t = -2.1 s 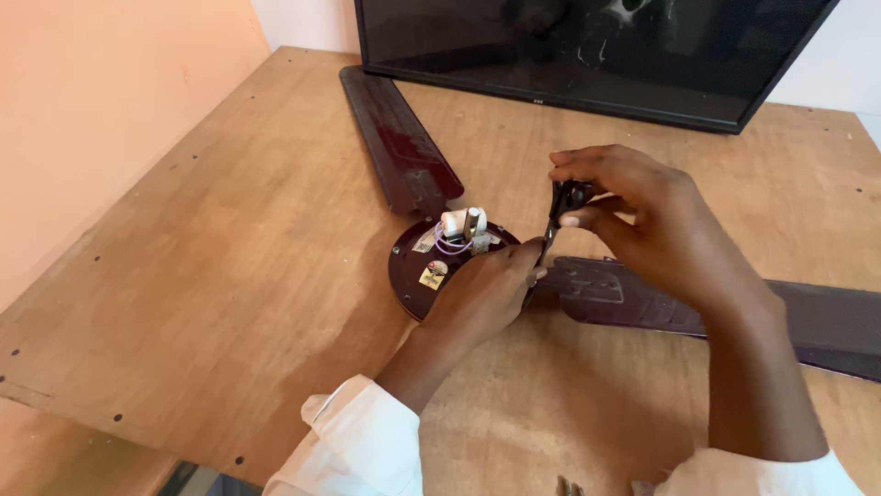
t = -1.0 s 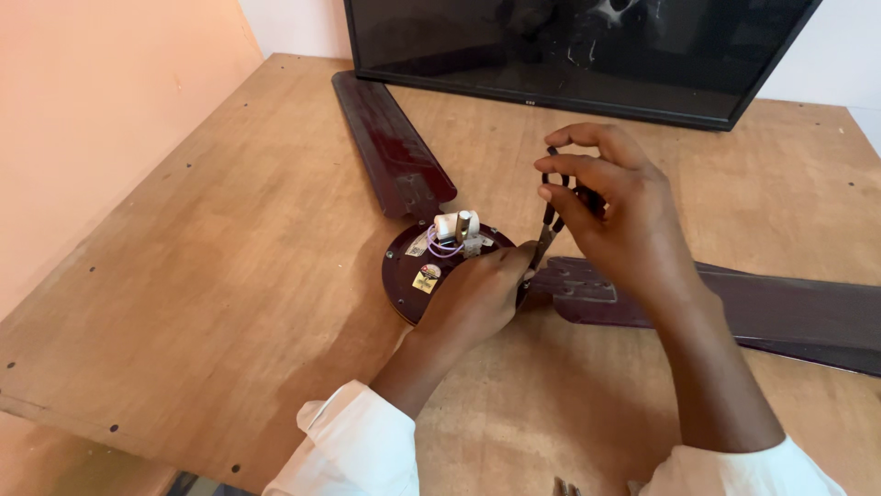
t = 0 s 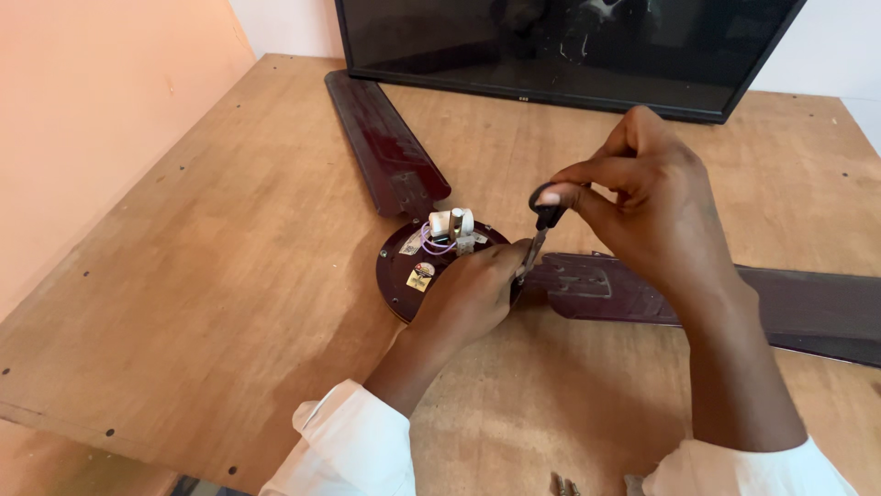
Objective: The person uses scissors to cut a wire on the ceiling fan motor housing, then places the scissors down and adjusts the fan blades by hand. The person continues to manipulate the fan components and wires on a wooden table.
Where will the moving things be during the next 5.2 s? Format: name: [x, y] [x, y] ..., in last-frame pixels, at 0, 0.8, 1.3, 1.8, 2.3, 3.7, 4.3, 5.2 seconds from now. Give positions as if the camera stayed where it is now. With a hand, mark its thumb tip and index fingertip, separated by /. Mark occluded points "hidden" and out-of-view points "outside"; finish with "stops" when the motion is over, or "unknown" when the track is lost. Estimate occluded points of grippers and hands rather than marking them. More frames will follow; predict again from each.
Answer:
right hand: [543, 200]/[554, 173] [586, 214]/[540, 185] [544, 186]/[548, 149] [555, 211]/[546, 188] [538, 204]/[545, 181] [546, 194]/[564, 156] [547, 178]/[555, 168] [543, 184]/[549, 163]

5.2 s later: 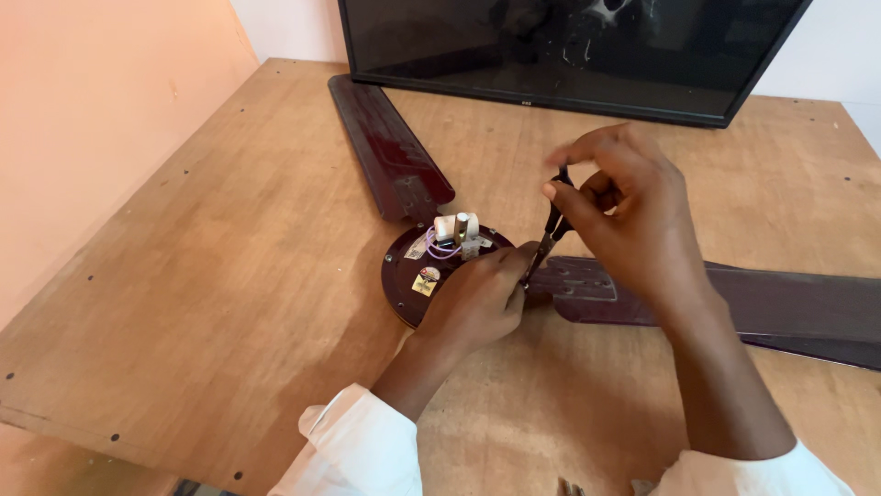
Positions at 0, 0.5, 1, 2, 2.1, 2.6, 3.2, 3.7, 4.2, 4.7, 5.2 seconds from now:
black-handled scissors: [552, 231] [543, 235] [540, 236] [552, 232] [543, 235] [553, 238] [573, 246] [595, 248] [599, 259] [597, 250] [606, 280]
left hand: [512, 285]/[535, 244] [515, 284]/[539, 242] [514, 285]/[536, 240] [517, 285]/[534, 242] [520, 286]/[529, 262] [518, 285]/[536, 235] [516, 285]/[541, 239] [515, 289]/[537, 240] [517, 287]/[537, 239] [517, 288]/[543, 257] [517, 289]/[545, 255]
right hand: [550, 187]/[556, 167] [560, 196]/[570, 155] [556, 217]/[546, 187] [539, 256]/[548, 208] [523, 254]/[543, 215] [540, 188]/[569, 191] [562, 264]/[557, 204] [600, 246]/[616, 228] [608, 260]/[654, 260] [606, 250]/[610, 232] [617, 279]/[651, 303]

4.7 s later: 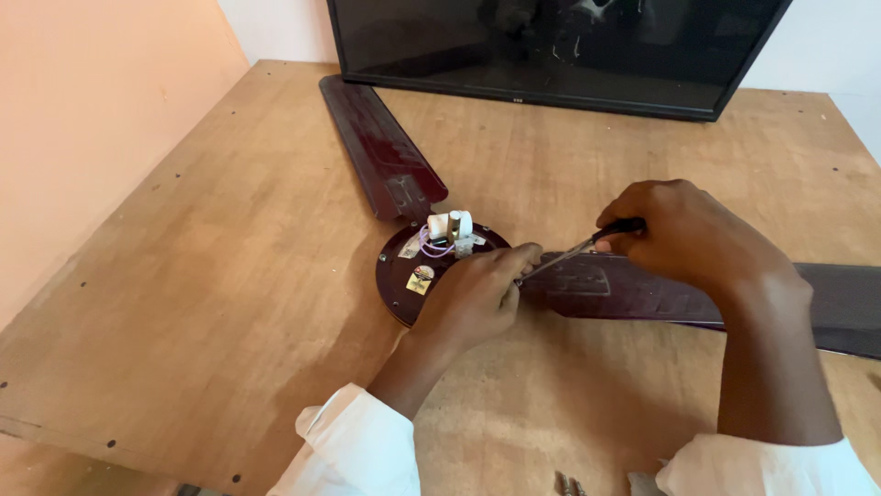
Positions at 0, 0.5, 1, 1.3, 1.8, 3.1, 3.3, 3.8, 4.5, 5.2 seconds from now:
black-handled scissors: [588, 244] [597, 273] [641, 234] [618, 147] [638, 166] [665, 452] stops
maroon ceiling fan motor with two blades: [443, 273] [443, 273] [443, 273] [443, 273] [443, 273] [448, 301] [447, 334] [441, 383] [436, 420] outside
left hand: [509, 284]/[534, 252] [510, 285]/[537, 250] [500, 281]/[536, 250] [503, 283]/[536, 246] [454, 236]/[457, 198] [486, 280]/[460, 232] [486, 311]/[453, 257] [464, 361]/[424, 303] [458, 399]/[419, 329] outside/[349, 422]
right hand: [597, 243]/[601, 226] [609, 273]/[643, 295] [652, 241]/[655, 207] [644, 178]/[668, 140] [669, 184]/[697, 138] outside/[575, 480] outside/[575, 481] outside/[577, 479] outside/[575, 481] outside/[586, 495]

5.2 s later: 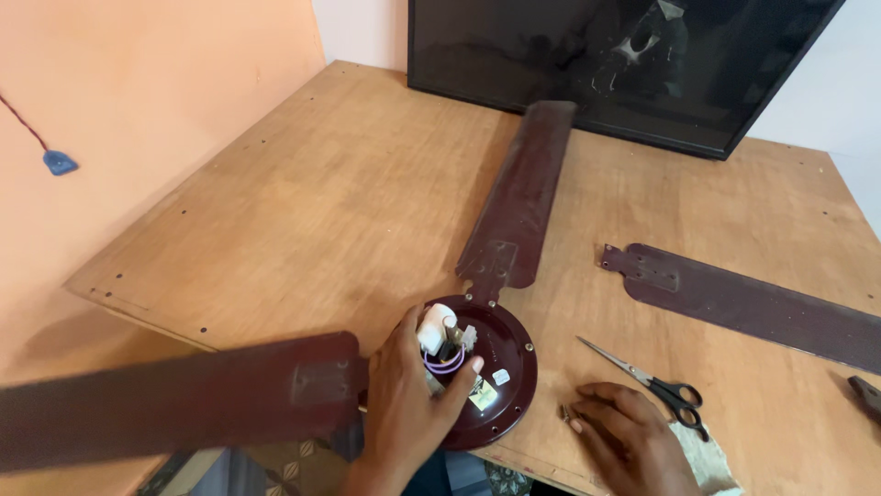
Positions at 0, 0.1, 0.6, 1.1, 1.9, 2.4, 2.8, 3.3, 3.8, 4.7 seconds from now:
maroon ceiling fan motor with two blades: [458, 372] [459, 374] [463, 358] [462, 264] [474, 244] [477, 242] [478, 244] [478, 246] [475, 244] [464, 240]
left hand: [476, 362]/[416, 303] [483, 377]/[411, 311] [514, 422]/[418, 318] [515, 306]/[430, 227] [525, 281]/[448, 207] [516, 286]/[450, 206] [516, 286]/[451, 202] [512, 289]/[445, 208] [508, 288]/[445, 208] [485, 284]/[434, 200]

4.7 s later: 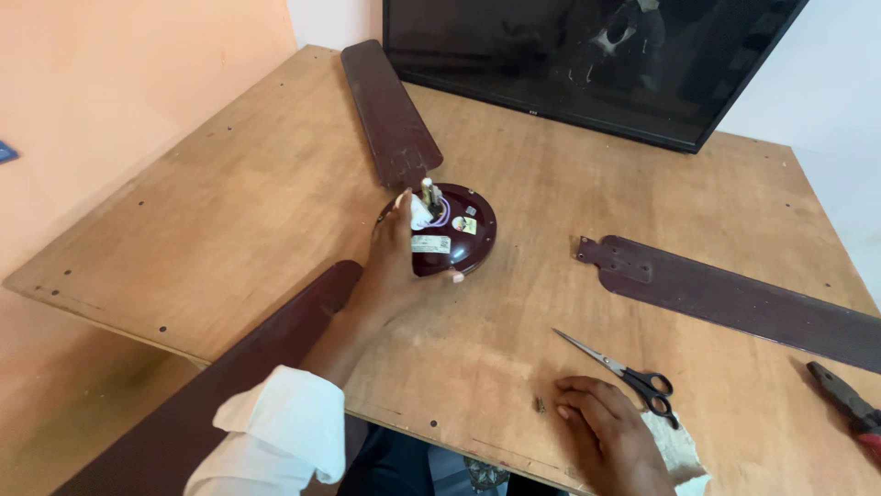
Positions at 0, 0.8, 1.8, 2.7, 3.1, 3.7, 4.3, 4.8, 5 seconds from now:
maroon ceiling fan motor with two blades: [436, 231] [421, 218] [427, 212] stops
separate maroon fan blade: [736, 300] [736, 300] [736, 300] [736, 300] [721, 284] [671, 259] [639, 252] stops
left hand: [459, 278]/[403, 190] [495, 219]/[483, 191] [475, 211]/[476, 200] [468, 210]/[475, 198] [467, 208]/[473, 198] [462, 207]/[475, 184] [467, 212]/[479, 188] [471, 214]/[481, 203] [475, 215]/[480, 204]
right hand: [562, 411]/[563, 399] [554, 406]/[556, 396] [525, 349]/[520, 334] [591, 282]/[597, 253] [597, 260]/[593, 228] [537, 234]/[528, 203] [499, 235]/[492, 206] [504, 239]/[497, 208] [503, 242]/[496, 209]

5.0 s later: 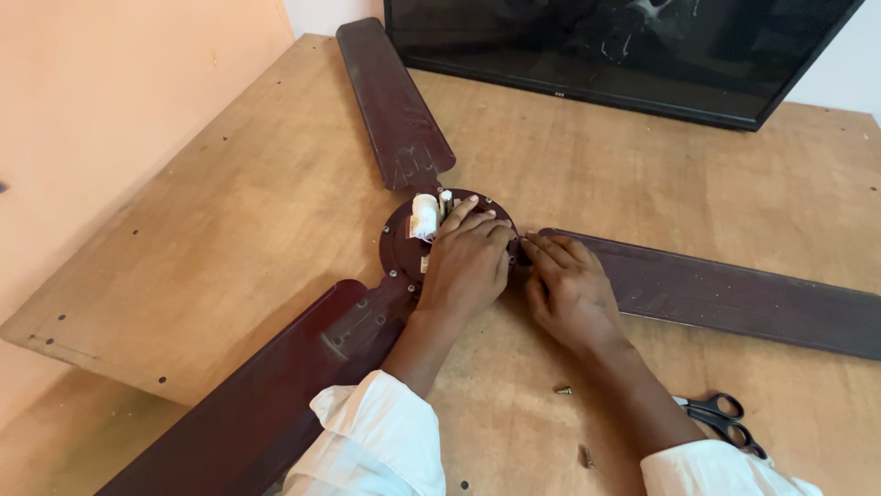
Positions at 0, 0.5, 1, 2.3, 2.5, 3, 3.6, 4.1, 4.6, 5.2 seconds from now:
small metal screw: [562, 390] [562, 390] [562, 390] [527, 194] [528, 202] [523, 233] [517, 237] [521, 251] [525, 250] [522, 233]
left hand: [502, 246]/[507, 231] [502, 247]/[507, 238] [495, 251]/[506, 246] [498, 252]/[510, 239] [495, 253]/[509, 240] [494, 251]/[508, 223] [496, 249]/[511, 213] stops
right hand: [536, 275]/[526, 238] [531, 267]/[527, 233] [562, 385]/[549, 376] [534, 189]/[527, 178] [538, 200]/[528, 195] [537, 233]/[526, 226] [532, 242]/[520, 228] [536, 256]/[526, 242] [538, 251]/[539, 244] [543, 237]/[533, 226]

